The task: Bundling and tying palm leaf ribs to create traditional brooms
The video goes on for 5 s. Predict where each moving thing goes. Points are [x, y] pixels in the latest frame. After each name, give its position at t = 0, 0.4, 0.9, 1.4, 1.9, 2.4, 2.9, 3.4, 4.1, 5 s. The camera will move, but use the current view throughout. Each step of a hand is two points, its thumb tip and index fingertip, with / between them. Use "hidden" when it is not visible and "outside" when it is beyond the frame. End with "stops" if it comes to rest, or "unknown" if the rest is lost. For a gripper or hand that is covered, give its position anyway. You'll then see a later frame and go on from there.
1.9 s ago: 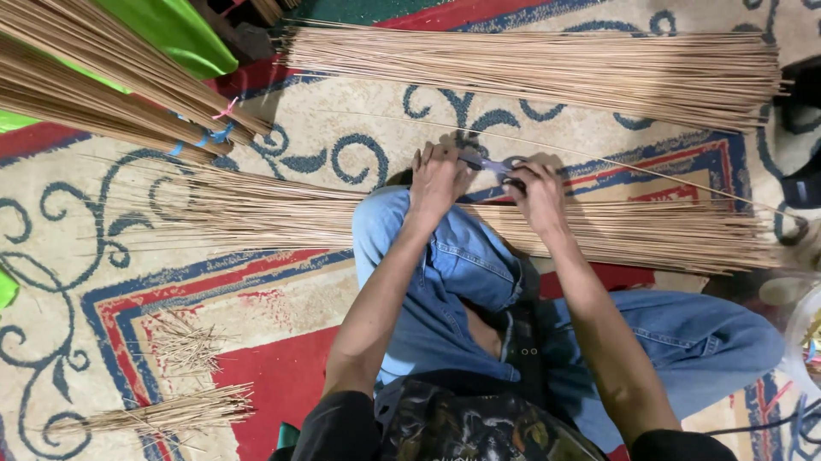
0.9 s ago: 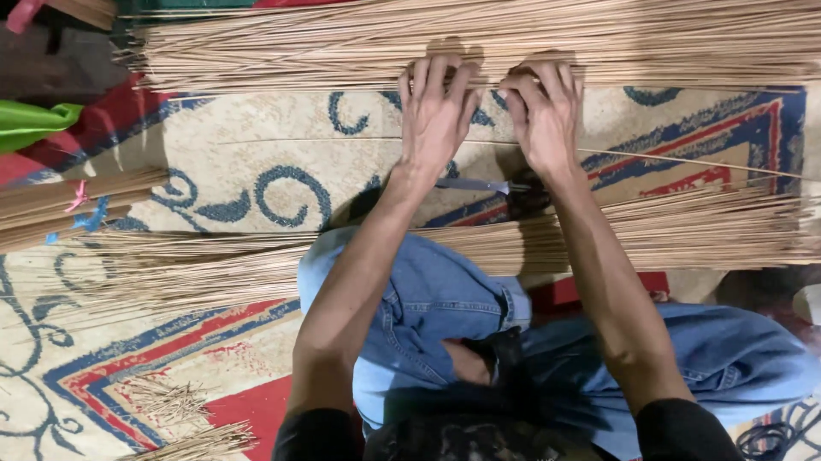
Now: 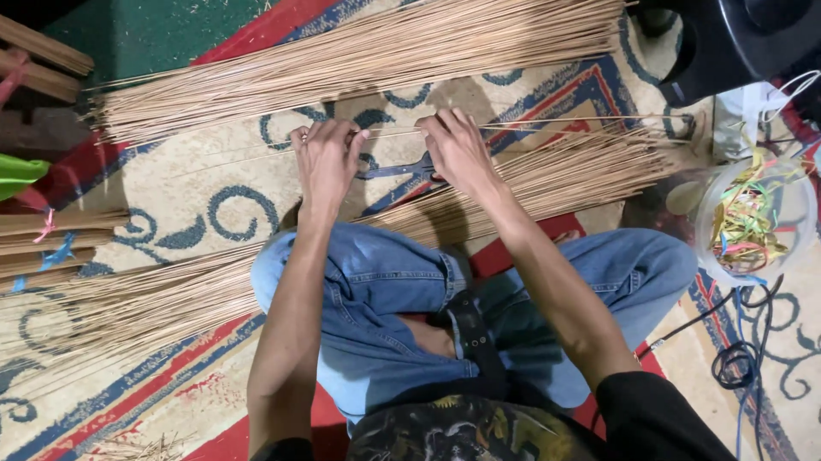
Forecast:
thin bunch of palm leaf ribs: [410, 132] [406, 134] [421, 132] [416, 135] [421, 133] [469, 137] [469, 137] [469, 137] [439, 128] [470, 133]
left hand: [369, 137]/[358, 137] [363, 130]/[359, 130] [372, 132]/[363, 111] [372, 140]/[367, 132] [368, 152]/[360, 137] [422, 239]/[417, 214] [422, 222]/[413, 217] [382, 190]/[373, 192] [384, 150]/[380, 142] [426, 224]/[419, 209]
right hand: [431, 138]/[423, 132] [429, 126]/[418, 122] [429, 119]/[418, 112] [430, 132]/[420, 127] [434, 138]/[423, 126] [442, 233]/[436, 224] [478, 197]/[478, 196] [462, 166]/[466, 163] [460, 132]/[450, 128] [453, 207]/[453, 206]

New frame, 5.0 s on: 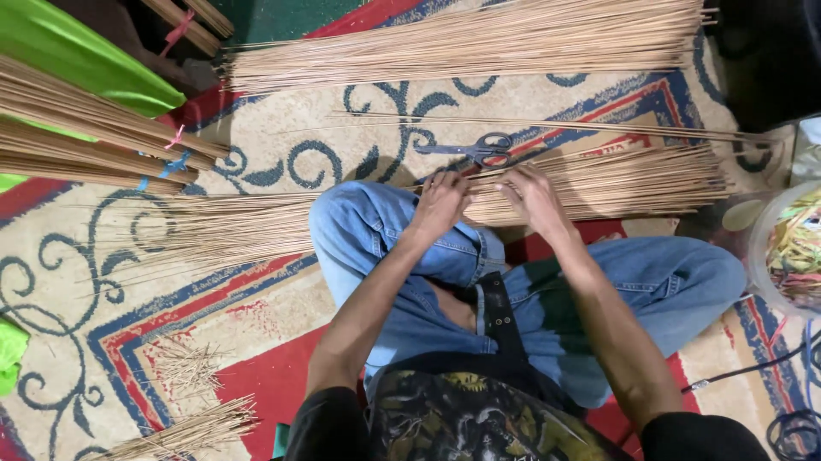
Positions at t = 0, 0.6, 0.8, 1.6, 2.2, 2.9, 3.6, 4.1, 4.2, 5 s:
thin bunch of palm leaf ribs: [526, 123] [526, 123] [526, 123] [498, 114] [488, 113] [539, 116] [539, 116] [539, 116] [534, 113] [514, 119]
left hand: [470, 202]/[467, 187] [465, 151]/[459, 159] [491, 138]/[486, 148] [457, 120]/[451, 121] [446, 122]/[444, 103] [473, 210]/[470, 183] [470, 172]/[470, 171] [482, 124]/[478, 127] [476, 117]/[472, 119] [465, 122]/[465, 116]
right hand: [499, 187]/[499, 186] [560, 134]/[564, 144] [522, 135]/[524, 142] [514, 121]/[514, 124] [512, 110]/[507, 100] [494, 195]/[491, 194] [486, 172]/[487, 173] [511, 137]/[511, 136] [523, 130]/[524, 131] [530, 127]/[526, 120]

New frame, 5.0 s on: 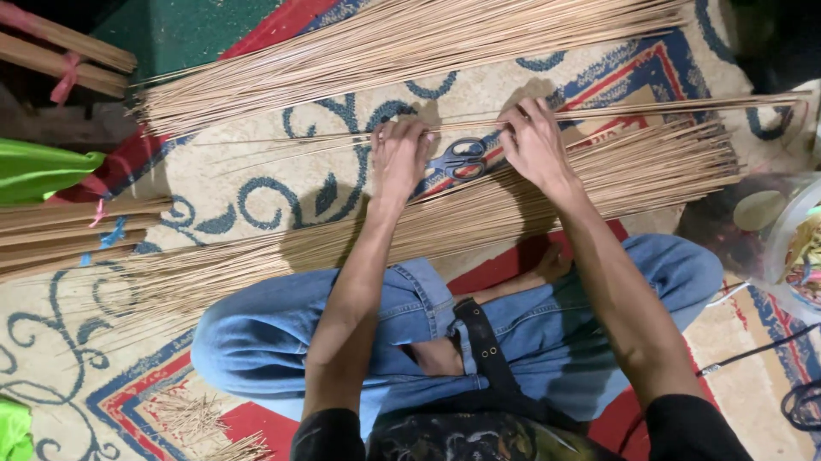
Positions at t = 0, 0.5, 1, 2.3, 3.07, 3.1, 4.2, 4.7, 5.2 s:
thin bunch of palm leaf ribs: [488, 120] [484, 127] [486, 120] [493, 139] [524, 140] [524, 141] [517, 135] [523, 125] [534, 132]
left hand: [430, 139]/[429, 131] [422, 147]/[419, 134] [458, 139]/[456, 128] [496, 157]/[487, 157] [552, 155]/[533, 152] [553, 156]/[534, 152] [565, 149]/[544, 146] [545, 139]/[515, 142] [482, 149]/[460, 150]
right hand: [506, 132]/[501, 126] [507, 135]/[505, 127] [500, 131]/[499, 121] [536, 130]/[542, 136] [666, 121]/[644, 142] [665, 121]/[642, 144] [573, 138]/[573, 140] [602, 123]/[600, 145] [593, 123]/[594, 142]

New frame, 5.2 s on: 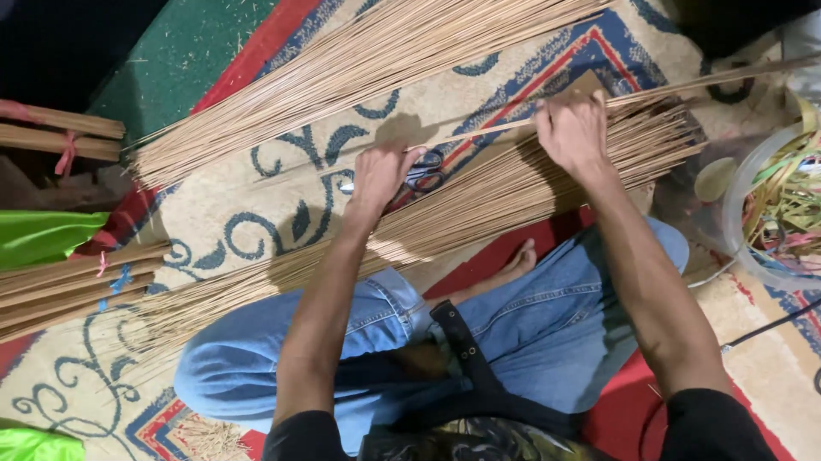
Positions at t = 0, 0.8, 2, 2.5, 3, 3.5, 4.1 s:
thin bunch of palm leaf ribs: [500, 127] [476, 129] [473, 126] [483, 113] stops
clear plastic tub of tying strips: [780, 207] [780, 207] [780, 207] [780, 207] [780, 207] [779, 194] [750, 281]
left hand: [429, 153]/[412, 157] [387, 163]/[379, 164] [419, 166]/[405, 147] [533, 146]/[532, 123] [710, 189]/[726, 148] [806, 190]/[794, 130] [788, 286]/[769, 201]
right hand: [537, 111]/[545, 129] [495, 122]/[508, 134] [467, 145]/[471, 124] [565, 147]/[584, 124] [752, 201]/[791, 176] outside outside

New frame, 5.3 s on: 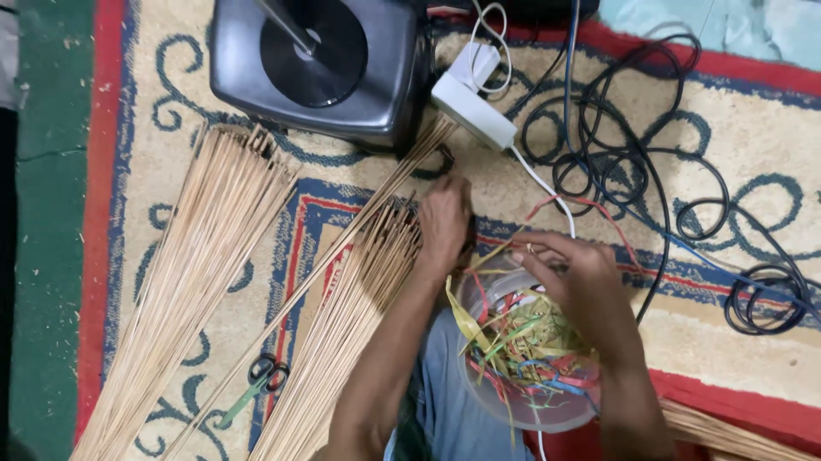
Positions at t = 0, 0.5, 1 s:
yellow-green tying strip: [503, 248] [553, 280] [550, 412]
left hand: [465, 190]/[467, 191] [494, 230]/[497, 228] [529, 413]/[535, 392]
right hand: [516, 263]/[505, 242] [531, 286]/[544, 264] [573, 394]/[572, 368]

